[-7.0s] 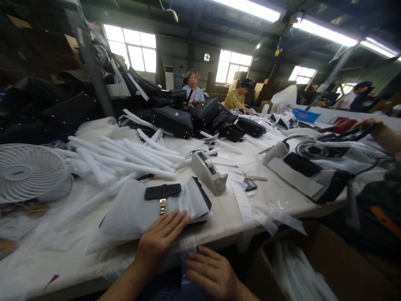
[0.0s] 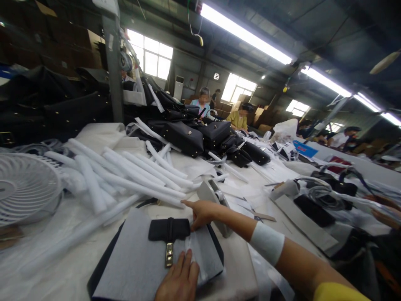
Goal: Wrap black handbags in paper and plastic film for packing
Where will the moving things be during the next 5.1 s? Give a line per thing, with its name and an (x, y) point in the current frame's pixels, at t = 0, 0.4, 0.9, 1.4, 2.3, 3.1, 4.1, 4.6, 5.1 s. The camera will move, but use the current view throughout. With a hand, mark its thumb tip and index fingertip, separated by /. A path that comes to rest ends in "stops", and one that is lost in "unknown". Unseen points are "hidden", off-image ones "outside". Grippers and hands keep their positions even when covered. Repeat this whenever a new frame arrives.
black handbag with white paper cover: (160, 249) (157, 255) (162, 256) (163, 251) (168, 244) (166, 239) (157, 244) (157, 251) (161, 250)
clear plastic film strip: (198, 249) hidden hidden hidden (198, 239) (196, 228) (191, 234) (191, 234) (195, 231)
left hand: (176, 276)/(193, 267) (181, 287)/(197, 260) outside/(143, 277) (127, 295)/(149, 272) (112, 290)/(138, 272) (110, 300)/(132, 276) unknown
right hand: (195, 230)/(182, 201) (187, 251)/(179, 232) (181, 266)/(176, 244) (192, 253)/(184, 235) (163, 277)/(149, 265) (168, 285)/(155, 274) (126, 299)/(126, 254) outside/(130, 284) outside/(139, 289)

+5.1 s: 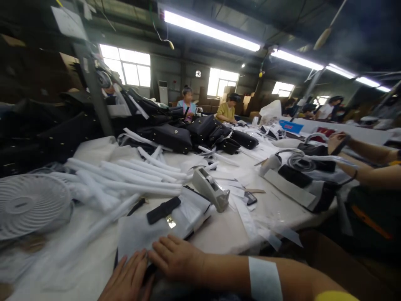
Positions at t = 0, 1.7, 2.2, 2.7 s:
black handbag with white paper cover: (163, 227) hidden (158, 223) (150, 212)
clear plastic film strip: hidden (253, 220) (217, 274) (153, 260)
right hand: (155, 266)/(150, 256) (261, 215)/(258, 220) (185, 269)/(185, 269) (159, 250)/(166, 247)

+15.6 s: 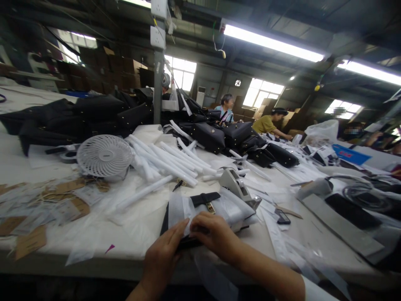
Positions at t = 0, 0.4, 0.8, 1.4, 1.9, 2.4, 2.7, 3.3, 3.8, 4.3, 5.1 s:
clear plastic film strip: (189, 212) (187, 214) (185, 217) (190, 221) (191, 223) (189, 219) (189, 217) (190, 216) (191, 224) (190, 219) (189, 214)
left hand: (171, 244)/(186, 222) (175, 241)/(186, 221) (187, 243)/(184, 223) (180, 241)/(188, 228) (181, 242)/(187, 228) (183, 243)/(187, 228) (186, 246)/(186, 230) (185, 244)/(187, 223) (176, 241)/(187, 225) (181, 243)/(188, 229) (183, 248)/(190, 229)
right hand: (193, 238)/(191, 232) (197, 232)/(193, 231) (190, 240)/(184, 239) (199, 246)/(194, 244) (200, 255)/(195, 251) (195, 237)/(190, 234) (195, 243)/(190, 235) (202, 235)/(193, 236) (201, 247)/(194, 248) (199, 240)/(194, 237) (192, 236)/(190, 234)

